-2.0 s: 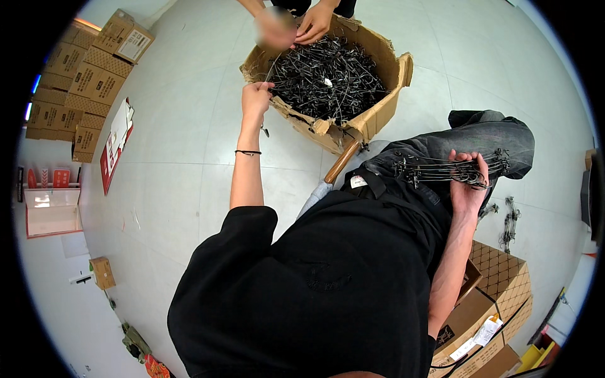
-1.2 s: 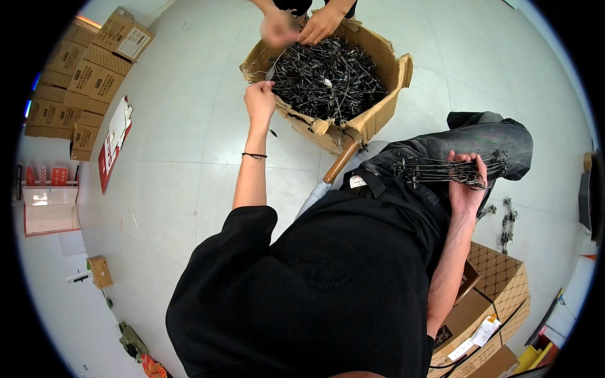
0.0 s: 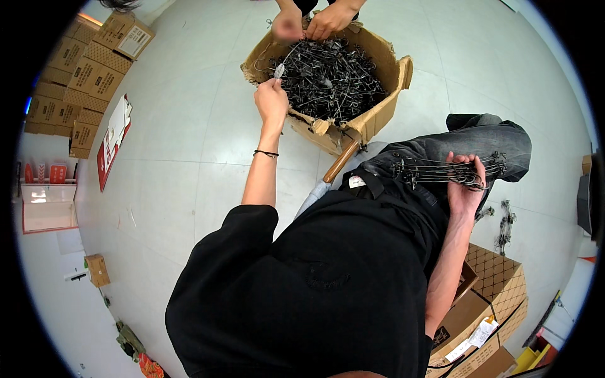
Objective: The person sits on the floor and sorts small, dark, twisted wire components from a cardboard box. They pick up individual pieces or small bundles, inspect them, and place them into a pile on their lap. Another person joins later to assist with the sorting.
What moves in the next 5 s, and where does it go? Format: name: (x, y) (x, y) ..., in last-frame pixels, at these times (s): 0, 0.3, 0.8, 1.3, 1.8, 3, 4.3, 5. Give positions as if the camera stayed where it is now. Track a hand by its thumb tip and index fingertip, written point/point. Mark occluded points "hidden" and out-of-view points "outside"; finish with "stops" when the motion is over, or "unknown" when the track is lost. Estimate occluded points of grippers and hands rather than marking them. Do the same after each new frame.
wire clip hanger with tag: (278, 76) (278, 78) (279, 79) (286, 72) (286, 70) (308, 71) (282, 74) (274, 88)
left hand: (278, 81)/(279, 83) (277, 84)/(278, 85) (279, 85)/(280, 89) (285, 77)/(286, 81) (286, 76)/(287, 80) (322, 75)/(325, 73) (285, 79)/(281, 80) (284, 87)/(282, 89)

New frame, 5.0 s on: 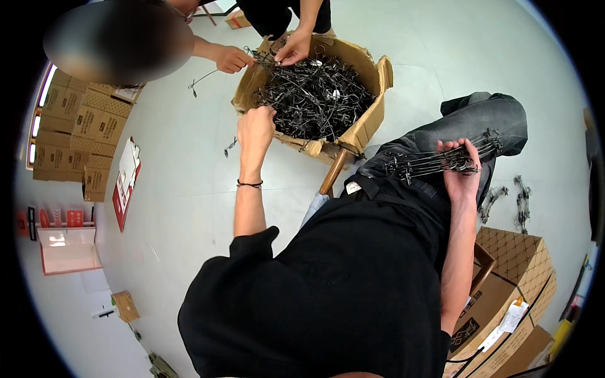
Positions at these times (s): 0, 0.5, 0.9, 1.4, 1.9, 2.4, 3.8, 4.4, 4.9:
bundle of black wire clip hangers: (445, 159) (445, 158) (445, 158) (445, 157) (443, 156) (444, 157) (444, 154) (466, 153) (495, 170)
wire clip hanger with tag: (263, 113) (264, 107) (275, 111) stops
black wire clip hanger: hidden hidden hidden hidden (324, 90) (331, 91) (397, 101) (467, 148) hidden
left hand: (271, 110)/(270, 113) (273, 112)/(273, 112) (327, 114)/(328, 114) (325, 106)/(325, 107) (327, 95)/(326, 98) (334, 100)/(333, 101) (388, 109)/(389, 111) (430, 185)/(426, 173) (433, 120)/(452, 139)

